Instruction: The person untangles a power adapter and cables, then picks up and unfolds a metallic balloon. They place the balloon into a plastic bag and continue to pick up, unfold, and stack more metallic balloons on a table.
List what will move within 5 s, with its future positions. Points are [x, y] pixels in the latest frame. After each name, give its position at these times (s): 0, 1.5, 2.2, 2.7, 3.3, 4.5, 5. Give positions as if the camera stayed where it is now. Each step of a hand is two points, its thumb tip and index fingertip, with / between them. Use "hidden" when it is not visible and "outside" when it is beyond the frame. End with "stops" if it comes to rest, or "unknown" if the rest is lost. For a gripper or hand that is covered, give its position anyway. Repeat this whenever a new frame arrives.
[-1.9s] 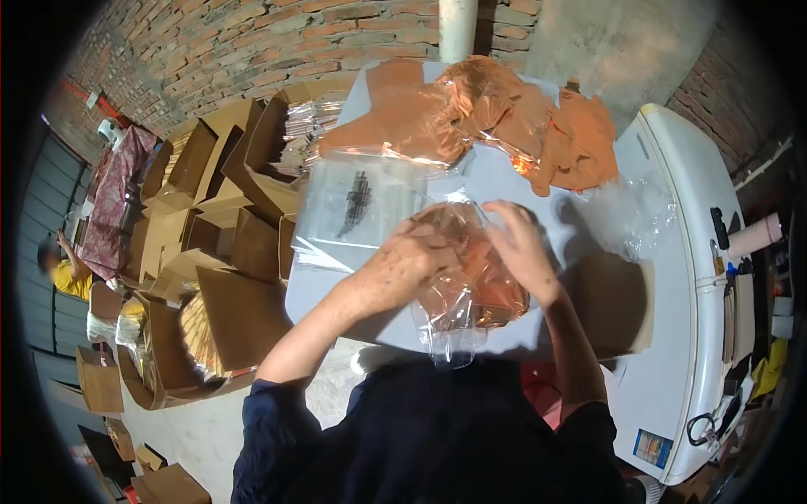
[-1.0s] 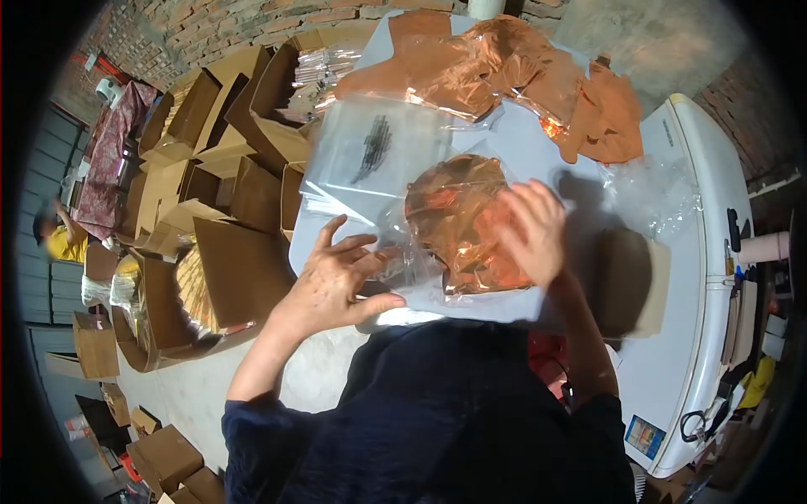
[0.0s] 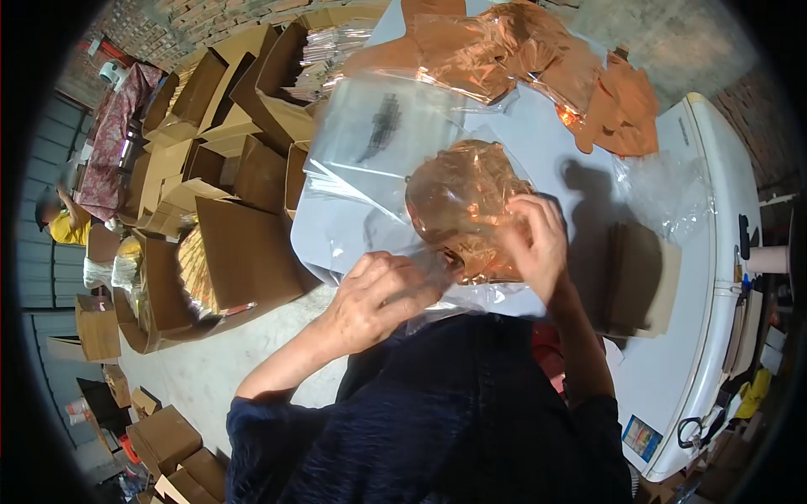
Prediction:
copper foil balloon: [469, 212] [473, 210] [473, 210] [479, 209] [475, 209] [488, 242] [490, 234]
clear plastic bag: [454, 237] [452, 236] [476, 217] [474, 233] [463, 226] [469, 256] [470, 254]
left hand: [418, 304]/[434, 292] [405, 338]/[397, 328] [451, 256]/[451, 247] [444, 230]/[408, 171] [434, 226]/[430, 204] [456, 219]/[460, 204] [486, 247]/[475, 207]
right hand: [509, 224]/[509, 217] [505, 160]/[506, 162] [518, 186]/[520, 176] [517, 278]/[516, 246] [513, 198]/[532, 177] [510, 249]/[499, 226] [515, 245]/[508, 228]

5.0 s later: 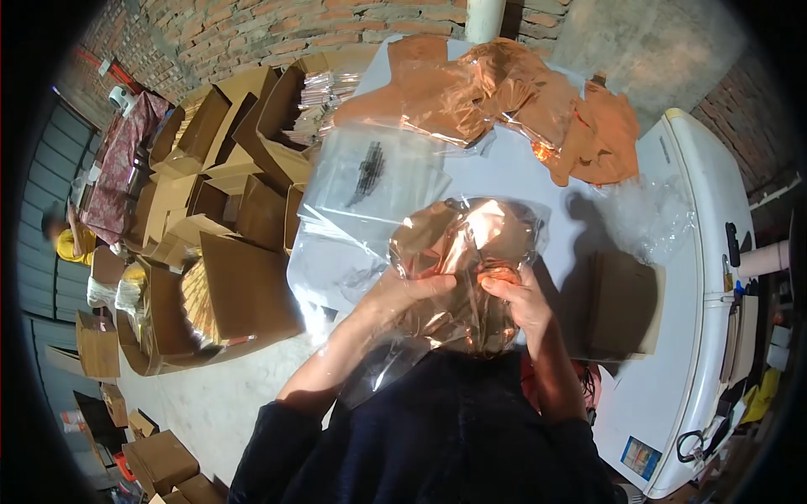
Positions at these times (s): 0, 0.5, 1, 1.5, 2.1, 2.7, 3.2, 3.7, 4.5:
copper foil balloon: [462, 271] [454, 250] [366, 263] [272, 166] [148, 158] [164, 152] [403, 144] [493, 177] [509, 212]
clear plastic bag: [441, 290] [479, 252] [513, 255] [518, 219] [325, 289] [253, 332] hidden hidden hidden
left hand: [454, 282]/[447, 246] [429, 247]/[423, 221] [349, 277]/[338, 228] [228, 159]/[242, 148] [119, 182]/[126, 180] [140, 185]/[143, 170] [373, 127]/[374, 116] [472, 159]/[475, 159] [504, 170]/[504, 167]
right hand: [487, 280]/[481, 264] [531, 240]/[522, 246] [611, 207]/[599, 202] [599, 217]/[592, 211] [380, 313]/[362, 304] [312, 363]/[283, 319] [484, 177]/[470, 156] [553, 163]/[550, 157] [538, 202]/[522, 198]

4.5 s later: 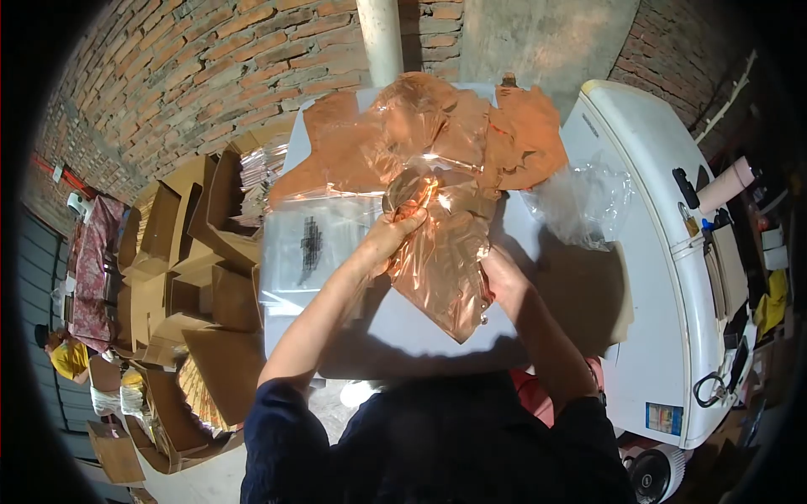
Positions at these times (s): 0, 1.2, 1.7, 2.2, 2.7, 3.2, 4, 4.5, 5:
copper foil balloon: [441, 249] [429, 222] [409, 300] [412, 296] [395, 303] [396, 287] [467, 157] [436, 137] [433, 155]
left hand: [423, 213]/[424, 209] [404, 230]/[395, 201] [401, 355]/[408, 334] [394, 358]/[403, 338] [387, 354]/[395, 337] [385, 358]/[388, 341] [448, 114]/[445, 118] [423, 35]/[430, 47] [378, 91]/[371, 64]
right hand: [464, 232]/[451, 232] [464, 170]/[438, 184] [435, 210]/[431, 208] [467, 223]/[479, 198] [421, 292]/[403, 285] [383, 195]/[396, 162] [480, 259]/[491, 209] [476, 181]/[467, 163] [449, 247]/[451, 207]

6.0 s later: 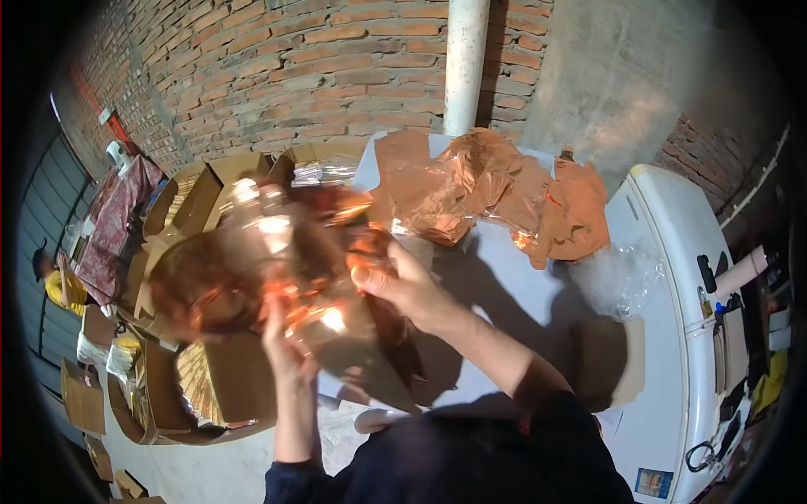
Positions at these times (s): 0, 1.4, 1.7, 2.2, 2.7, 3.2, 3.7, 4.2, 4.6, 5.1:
copper foil balloon: [296, 271] [191, 313] [189, 299] [199, 213] [212, 196] [247, 159] [272, 154] [301, 136] [380, 120] [351, 117]
folded copper balloon in clear bag: [435, 210] [486, 270] [478, 299] stops
flat copper foil balloon: [401, 170] [401, 170] [401, 170] [401, 170] [401, 170] [401, 170] [402, 179] [396, 180] [429, 172] [409, 172]
left hand: [270, 300]/[283, 285] [163, 328]/[164, 307] [152, 296]/[153, 278] [158, 245]/[156, 231] [172, 203]/[170, 189] [209, 166]/[207, 153] [231, 159]/[228, 149] [264, 123]/[268, 116] [347, 93]/[355, 92] [319, 89]/[325, 88]
right hand: [368, 262]/[361, 240] [498, 294]/[496, 283] [470, 235]/[471, 225] [432, 169]/[428, 161] [445, 178]/[450, 182] [420, 165]/[432, 156] [419, 168]/[424, 164] [409, 166]/[415, 164] [428, 154]/[431, 149] [410, 163]/[413, 160]

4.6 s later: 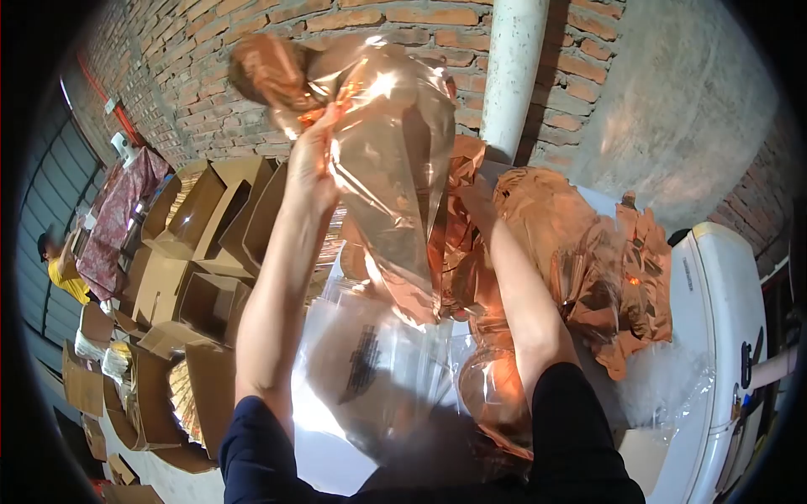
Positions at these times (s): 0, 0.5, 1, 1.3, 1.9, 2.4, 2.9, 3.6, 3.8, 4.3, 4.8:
copper foil balloon: [385, 151] [337, 148] [249, 173] [239, 181] [232, 192] [285, 173] [395, 154] [436, 207] [433, 220] [424, 208] [426, 203]
flat copper foil balloon: [456, 220] [428, 218] [413, 226] [402, 230] [405, 225] [424, 217] [458, 225] hidden hidden hidden hidden
left hand: [332, 107]/[346, 104] [284, 103]/[296, 100] [192, 150]/[196, 142] [182, 179]/[190, 158] [175, 191]/[181, 170] [221, 156]/[231, 136] [362, 104]/[375, 105] [429, 139]/[431, 154] [440, 152]/[438, 165] [433, 179]/[432, 183] [424, 177]/[427, 177]
right hand: [457, 185]/[461, 179] [433, 198]/[437, 192] [424, 194]/[454, 174] [390, 199]/[415, 168] [408, 181]/[414, 168] [430, 172]/[434, 153] [491, 98]/[442, 113] [468, 169]/[468, 157] [468, 173]/[466, 161] [458, 151]/[455, 147] [456, 150]/[454, 143]

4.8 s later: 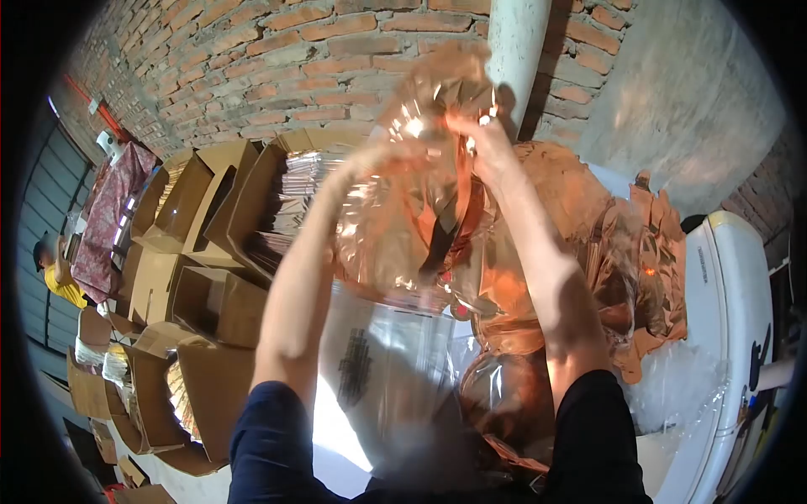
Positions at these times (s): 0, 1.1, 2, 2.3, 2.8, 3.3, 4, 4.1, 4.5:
copper foil balloon: [416, 189] [435, 237] [463, 302] [453, 314] stops
folded copper balloon in clear bag: [612, 258] [612, 258] [612, 258] [612, 265] [670, 211] [437, 448] [415, 459] stops
left hand: [416, 154]/[420, 153] [430, 238]/[441, 208] [477, 286]/[472, 243] [499, 317]/[505, 276] [601, 345]/[589, 258] [371, 489]/[395, 470] [373, 503]/[374, 469] [375, 500]/[375, 463] outside/[375, 470]
right hand: [454, 121]/[451, 114] [494, 199]/[503, 182] [564, 294]/[580, 254] [593, 273]/[604, 249] [694, 334]/[715, 295] outside/[558, 488] [495, 498]/[495, 480] [496, 497]/[501, 473] [499, 496]/[505, 471]

